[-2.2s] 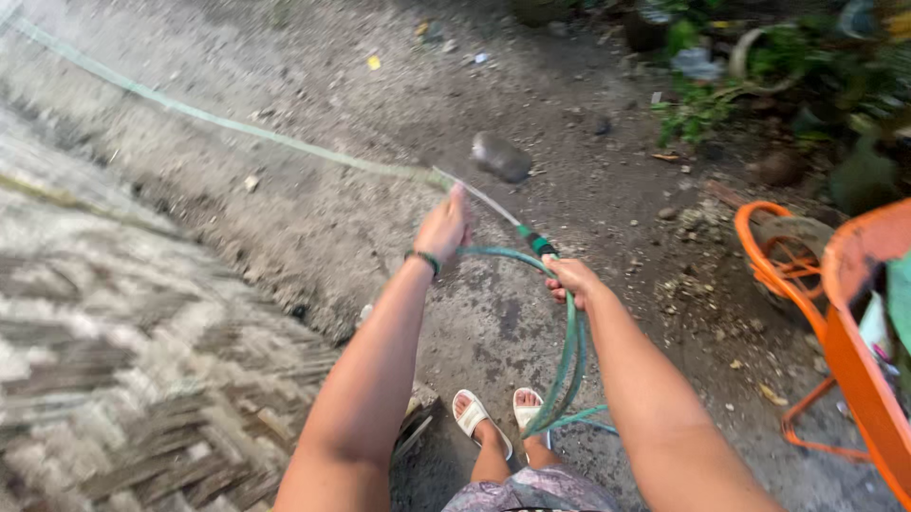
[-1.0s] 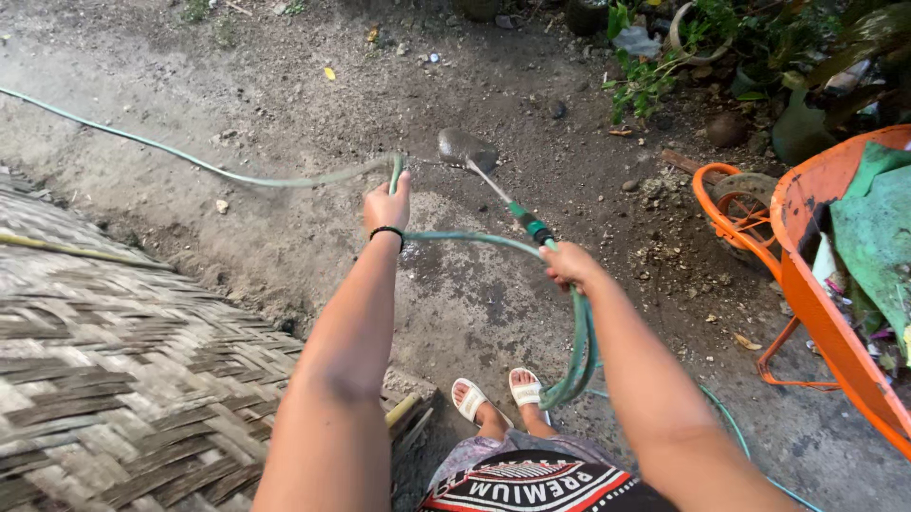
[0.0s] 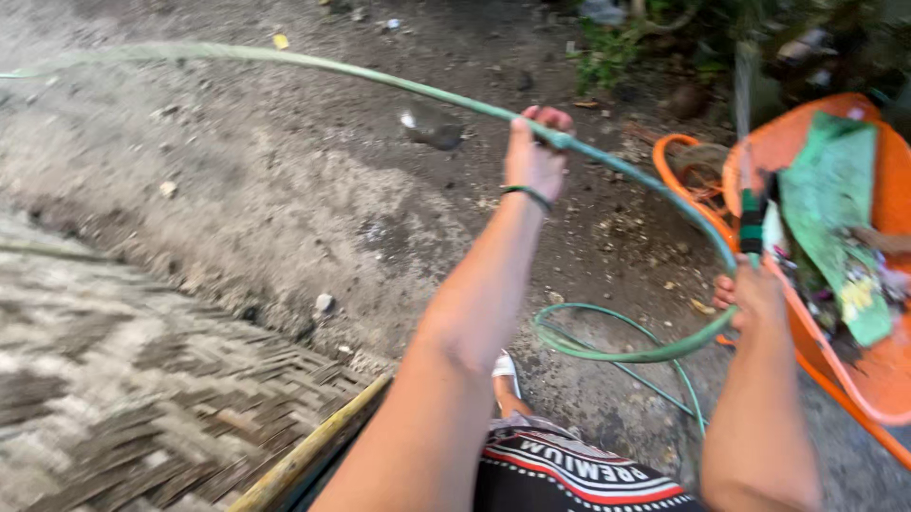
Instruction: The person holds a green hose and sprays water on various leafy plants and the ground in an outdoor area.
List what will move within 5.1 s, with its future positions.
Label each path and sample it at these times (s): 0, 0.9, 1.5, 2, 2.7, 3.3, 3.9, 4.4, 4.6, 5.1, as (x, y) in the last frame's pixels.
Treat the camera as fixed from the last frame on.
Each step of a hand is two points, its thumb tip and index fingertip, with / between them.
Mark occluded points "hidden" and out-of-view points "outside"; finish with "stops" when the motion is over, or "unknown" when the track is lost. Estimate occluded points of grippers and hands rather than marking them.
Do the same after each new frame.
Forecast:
green garden hose with spray nozzle: (750, 236) (546, 213) (582, 256) (493, 232) (430, 246) (501, 387) (552, 489) outside outside outside
left hand: (513, 125)/(533, 119) (376, 170)/(383, 162) (499, 175)/(498, 182) (501, 214)/(498, 228) (458, 145)/(456, 129) (481, 366)/(463, 369) (516, 487)/(509, 481) outside outside outside
right hand: (738, 256)/(738, 258) (550, 227)/(545, 236) (558, 256)/(543, 261) (475, 249)/(467, 259) (417, 265)/(408, 283) (502, 376)/(489, 368) (564, 504)/(565, 475) outside outside outside

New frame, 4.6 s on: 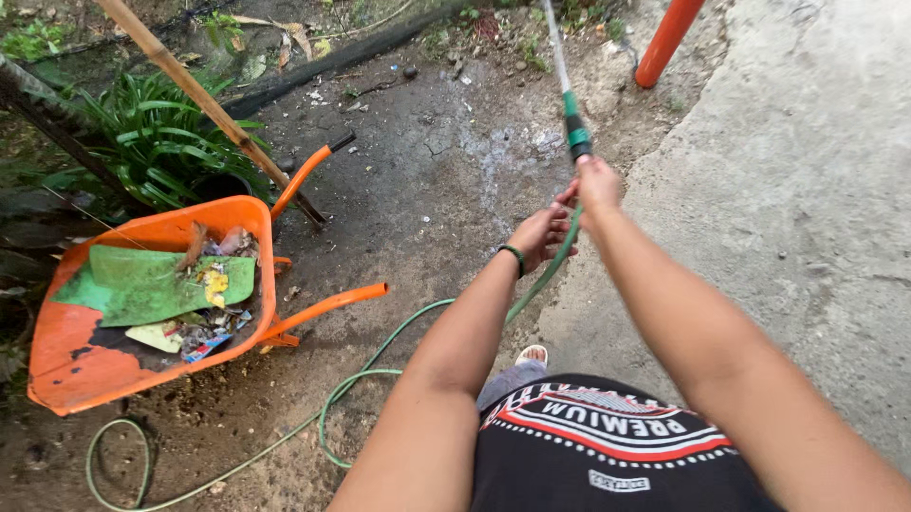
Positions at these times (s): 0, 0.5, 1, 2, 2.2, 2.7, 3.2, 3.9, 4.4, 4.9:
green garden hose with spray nozzle: (578, 139) (554, 47) (520, 77) outside outside outside outside outside outside outside
left hand: (552, 209)/(565, 222) (525, 157)/(541, 178) (535, 158)/(547, 187) (835, 96)/(825, 121) outside outside outside outside outside outside
right hand: (581, 162)/(575, 166) (557, 57)/(556, 69) (521, 79)/(524, 86) outside outside outside outside outside outside outside

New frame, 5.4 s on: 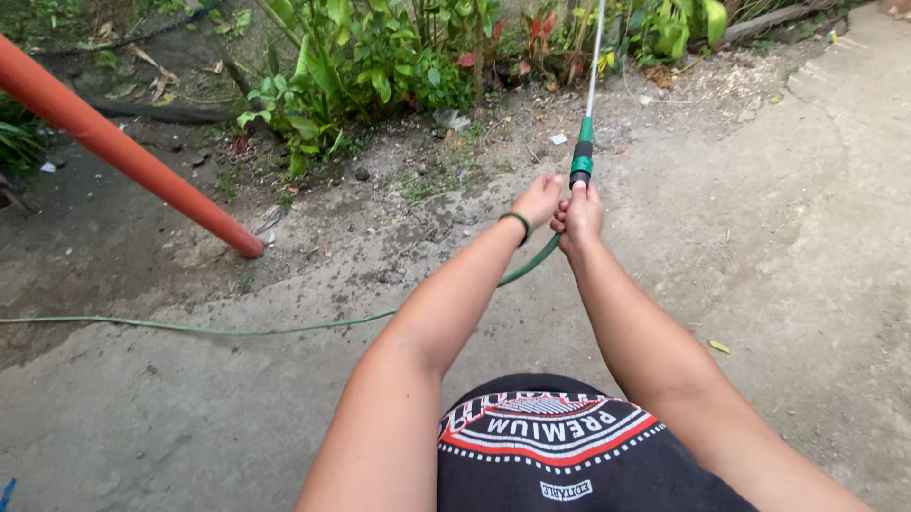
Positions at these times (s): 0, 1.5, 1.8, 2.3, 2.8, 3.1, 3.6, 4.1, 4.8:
green garden hose with spray nozzle: (581, 166) (490, 251) (477, 238) (497, 214) (522, 190) (541, 181) (553, 182) (553, 187) (524, 171)
left hand: (561, 177)/(558, 178) (484, 265)/(482, 274) (474, 250)/(472, 259) (487, 218)/(479, 224) (508, 210)/(514, 225) (521, 208)/(516, 215) (532, 209)/(529, 224) (530, 209)/(531, 233) (494, 203)/(502, 220)
right hand: (578, 184)/(574, 184) (505, 152)/(502, 145) (518, 167)/(514, 176) (496, 226)/(479, 231) (531, 191)/(517, 203) (547, 188)/(528, 200) (559, 188)/(540, 200) (558, 192)/(540, 202) (526, 180)/(510, 192)

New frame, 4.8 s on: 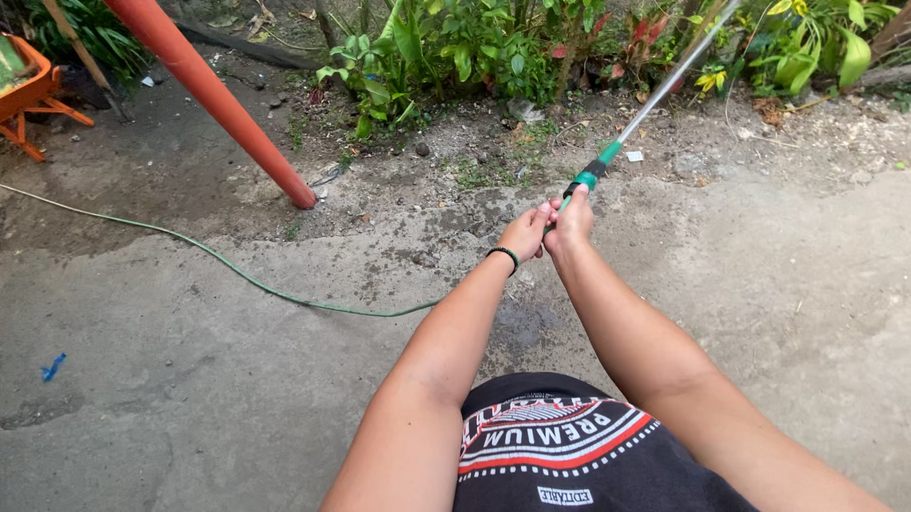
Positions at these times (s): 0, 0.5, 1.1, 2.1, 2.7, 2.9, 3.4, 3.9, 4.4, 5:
green garden hose with spray nozzle: (588, 178) (617, 135) (636, 100) (639, 104) (640, 92) (644, 95) (632, 93) (614, 100) (619, 91) (585, 146)
left hand: (548, 204)/(553, 223) (575, 155)/(581, 173) (594, 118)/(595, 133) (602, 127)/(597, 140) (600, 120)/(600, 131) (598, 119)/(599, 131) (595, 122)/(594, 135) (594, 126)/(592, 148) (589, 133)/(594, 143) (574, 157)/(579, 163)
right hand: (587, 187)/(568, 196) (606, 140)/(597, 149) (628, 108)/(616, 115) (633, 111)/(622, 118) (634, 97)/(623, 108) (636, 100)/(625, 108) (627, 98)/(617, 108) (613, 109)/(604, 119) (616, 101)/(609, 111) (589, 146)/(583, 152)

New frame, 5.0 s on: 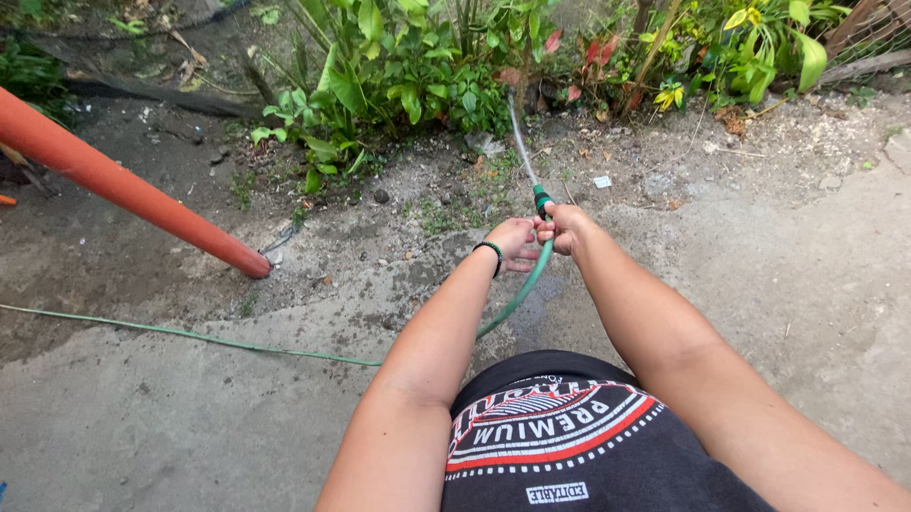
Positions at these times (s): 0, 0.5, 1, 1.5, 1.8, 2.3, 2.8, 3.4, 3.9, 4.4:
green garden hose with spray nozzle: (544, 205) (514, 205) (471, 216) (559, 185) (579, 181) (575, 177) (555, 189) (564, 162) (555, 159) (555, 164)
left hand: (532, 224)/(539, 227) (546, 256)/(541, 254) (484, 253)/(491, 251) (550, 251)/(551, 250) (567, 235)/(571, 239) (536, 217)/(543, 212) (522, 214)/(529, 207) (547, 213)/(553, 228) (535, 201)/(542, 220) (538, 208)/(543, 228)
right hand: (548, 206)/(542, 212) (518, 209)/(518, 221) (476, 225)/(478, 229) (555, 199)/(571, 181) (576, 197)/(592, 181) (571, 195)/(583, 177) (555, 201)/(561, 192) (559, 174)/(555, 174) (558, 159)/(536, 172) (556, 165)/(547, 177)

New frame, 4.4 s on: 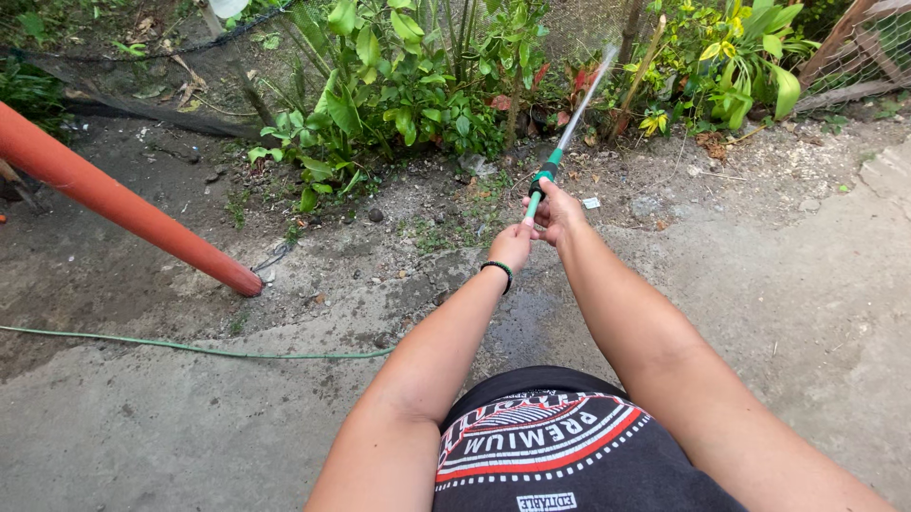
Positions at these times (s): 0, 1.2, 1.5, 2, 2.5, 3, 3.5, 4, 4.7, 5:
green garden hose with spray nozzle: (544, 178) (569, 182) (584, 178) (584, 170) (588, 175) (585, 182) (586, 187) (595, 185) (587, 178) (588, 180)
left hand: (528, 220)/(534, 240) (540, 223)/(535, 238) (549, 217)/(542, 229) (553, 210)/(545, 225) (555, 216)/(546, 233) (558, 224)/(550, 232) (557, 227)/(547, 240) (560, 226)/(550, 238) (562, 222)/(552, 233) (559, 222)/(550, 230)
right hand: (544, 178)/(536, 190) (564, 195)/(554, 201) (577, 190)/(565, 194) (579, 180)/(568, 186) (581, 188)/(571, 194) (582, 192)/(568, 200) (581, 197)/(571, 202) (588, 196)/(575, 203) stops

